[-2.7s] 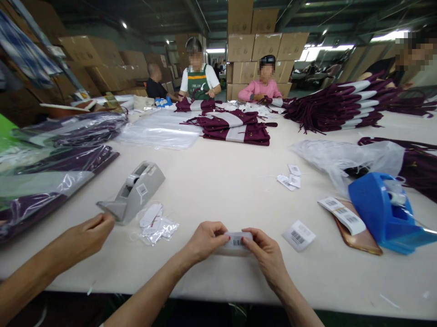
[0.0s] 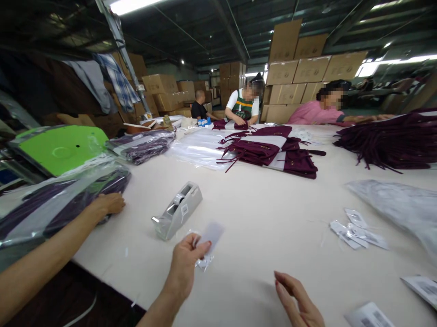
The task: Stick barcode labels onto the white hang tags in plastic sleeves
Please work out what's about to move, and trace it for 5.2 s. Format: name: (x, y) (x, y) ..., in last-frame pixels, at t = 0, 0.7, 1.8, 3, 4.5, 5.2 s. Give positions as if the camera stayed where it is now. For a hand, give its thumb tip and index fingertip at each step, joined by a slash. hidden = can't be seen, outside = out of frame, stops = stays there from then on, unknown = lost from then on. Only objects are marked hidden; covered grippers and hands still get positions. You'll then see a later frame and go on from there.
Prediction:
white hang tag in plastic sleeve: (210, 239) (304, 318) outside (305, 312) (320, 318) (320, 318)
small barcode label backing sheet: (370, 317) (370, 317) (370, 317) (372, 326) outside (337, 284)
left hand: (207, 242)/(201, 249) outside (293, 321)/outside (266, 300)/(283, 303) outside outside

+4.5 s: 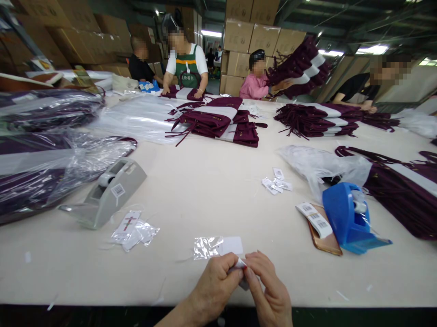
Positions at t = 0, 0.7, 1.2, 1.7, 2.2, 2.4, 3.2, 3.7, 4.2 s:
small barcode label backing sheet: (241, 264) (258, 220) stops
single barcode label: hidden (276, 274) (250, 283) (243, 270) (241, 247) (232, 248) (230, 246) (232, 241) (231, 246)
left hand: (244, 270)/(238, 281) (251, 252)/(254, 248) (249, 260)/(247, 271) (238, 260)/(235, 263) (218, 249)/(224, 249) (219, 253)/(222, 260) (218, 256)/(228, 249) (217, 257)/(228, 249) (215, 254)/(224, 246)
right hand: (250, 273)/(243, 265) (279, 286)/(290, 256) (253, 294)/(261, 253) (256, 267)/(251, 250) (245, 244)/(248, 250) (236, 242)/(241, 247) (233, 242)/(238, 247) (232, 258)/(228, 242) (232, 267)/(231, 246)

